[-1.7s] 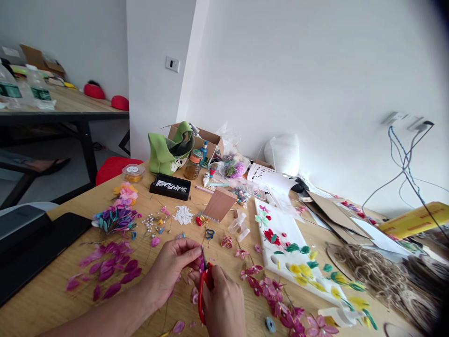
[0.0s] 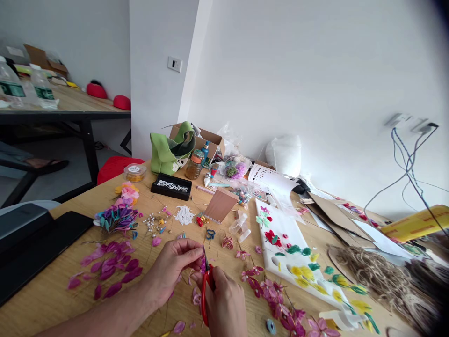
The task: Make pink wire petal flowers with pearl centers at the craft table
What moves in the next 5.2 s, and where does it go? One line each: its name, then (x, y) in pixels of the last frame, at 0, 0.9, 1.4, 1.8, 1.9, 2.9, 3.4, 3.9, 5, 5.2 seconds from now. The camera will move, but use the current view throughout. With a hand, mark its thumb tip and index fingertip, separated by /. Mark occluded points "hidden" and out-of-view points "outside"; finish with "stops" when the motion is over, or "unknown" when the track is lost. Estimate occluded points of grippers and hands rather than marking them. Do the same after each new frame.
red-handled scissors: (206, 280) (207, 279) (207, 279) (230, 279) (230, 277) (226, 280) (223, 281) hidden (224, 277) (222, 279)
left hand: (208, 251)/(203, 258) (208, 252)/(204, 257) (208, 250)/(204, 256) (212, 257)/(209, 262) (213, 259)/(210, 265) (215, 266)/(210, 272) (217, 266)/(210, 272) (204, 261)/(213, 266) (211, 254)/(208, 265) (208, 249)/(204, 260)
right hand: (202, 270)/(206, 288) (200, 271)/(206, 286) (199, 272)/(207, 287) (211, 262)/(212, 270) (212, 261)/(213, 271) (212, 265)/(214, 272) (213, 266)/(214, 273) unknown

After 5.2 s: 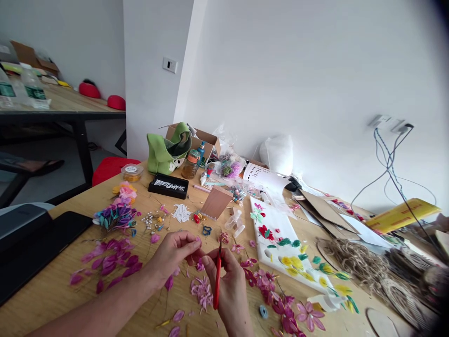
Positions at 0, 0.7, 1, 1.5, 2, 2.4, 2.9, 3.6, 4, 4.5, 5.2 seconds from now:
red-handled scissors: (218, 269) (217, 267) (216, 266) (212, 273) (201, 274) stops
left hand: (204, 242)/(202, 253) (204, 243)/(201, 257) (204, 243)/(200, 252) (203, 243)/(198, 251) (201, 241)/(195, 250) (198, 237)/(194, 244) (201, 242)/(195, 250) stops
right hand: (203, 257)/(210, 266) (199, 252)/(201, 268) (199, 253)/(199, 273) (202, 257)/(193, 270) (195, 261)/(183, 279) (188, 266)/(182, 283) (187, 265)/(179, 286) (186, 264)/(180, 288) (187, 265)/(181, 289) (189, 264)/(182, 287) (189, 264)/(178, 286)

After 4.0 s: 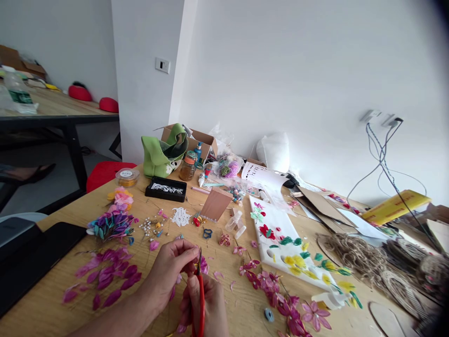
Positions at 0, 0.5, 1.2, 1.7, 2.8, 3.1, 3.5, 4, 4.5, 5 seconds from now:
red-handled scissors: (201, 283) (201, 283) (201, 283) (201, 283) (211, 283) (205, 284) stops
right hand: (189, 274)/(184, 299) (191, 273)/(184, 297) (191, 272)/(180, 296) (191, 271)/(184, 300) (200, 267)/(193, 290) (193, 270)/(188, 289) (193, 269)/(187, 291) (191, 271)/(189, 293) stops

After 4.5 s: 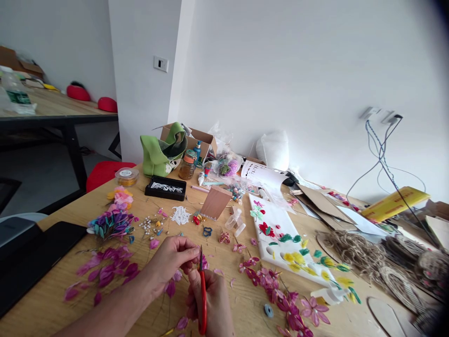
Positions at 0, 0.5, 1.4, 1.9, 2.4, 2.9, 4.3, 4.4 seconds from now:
red-handled scissors: (203, 281) (204, 280) outside outside stops
pink petals on gold wire stems: (202, 261) (202, 261) (199, 268) (206, 277) (214, 273) (209, 277) (207, 266) (206, 265)
left hand: (205, 249)/(199, 256) (204, 250)/(197, 257) (202, 251)/(196, 256) (216, 270)/(210, 278) (219, 271)/(212, 281) (218, 279)/(210, 287) (214, 274)/(208, 283) (213, 275)/(208, 284)
right hand: (191, 267)/(190, 291) (192, 266)/(193, 290) outside (225, 266)/(223, 280) (214, 262)/(217, 277) (211, 267)/(213, 283) (211, 265)/(215, 282) (207, 269)/(215, 283)

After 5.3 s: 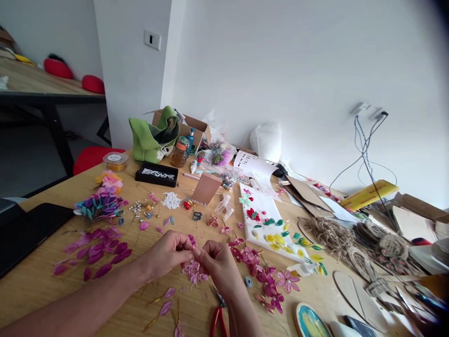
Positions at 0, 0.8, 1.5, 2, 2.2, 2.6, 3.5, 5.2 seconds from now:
pink petals on gold wire stems: (193, 243) (197, 245) (198, 248) (204, 246) (204, 246) (194, 241) (194, 245) (191, 243)
left hand: (200, 254)/(193, 260) (200, 249)/(196, 256) (196, 249)/(196, 256) (193, 244)/(195, 250) (193, 243)/(194, 249) (195, 246)/(197, 242) (197, 240)/(194, 246) (198, 237)/(192, 242)
right hand: (192, 247)/(200, 263) (199, 239)/(202, 258) (199, 240)/(199, 259) (212, 231)/(202, 255) (216, 229)/(203, 253) (205, 237)/(203, 251) (198, 243)/(196, 249) unknown

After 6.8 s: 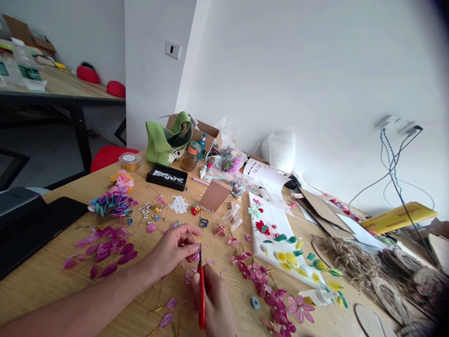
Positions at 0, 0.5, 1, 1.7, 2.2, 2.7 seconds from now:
red-handled scissors: (201, 280) (201, 280) (206, 277) (215, 288) (217, 296) (217, 293)
pink petals on gold wire stems: (196, 254) (195, 254) (196, 254) (199, 254) (200, 256) (204, 261)
left hand: (203, 246)/(200, 238) (204, 247)/(200, 238) (203, 245)/(200, 236) (205, 248)/(199, 249) (206, 255)/(206, 245) (206, 260)/(206, 264)
right hand: (190, 273)/(196, 290) (189, 275)/(197, 291) (199, 274)/(206, 289) (214, 270)/(211, 275) (206, 258)/(207, 274) (210, 262)/(212, 277)

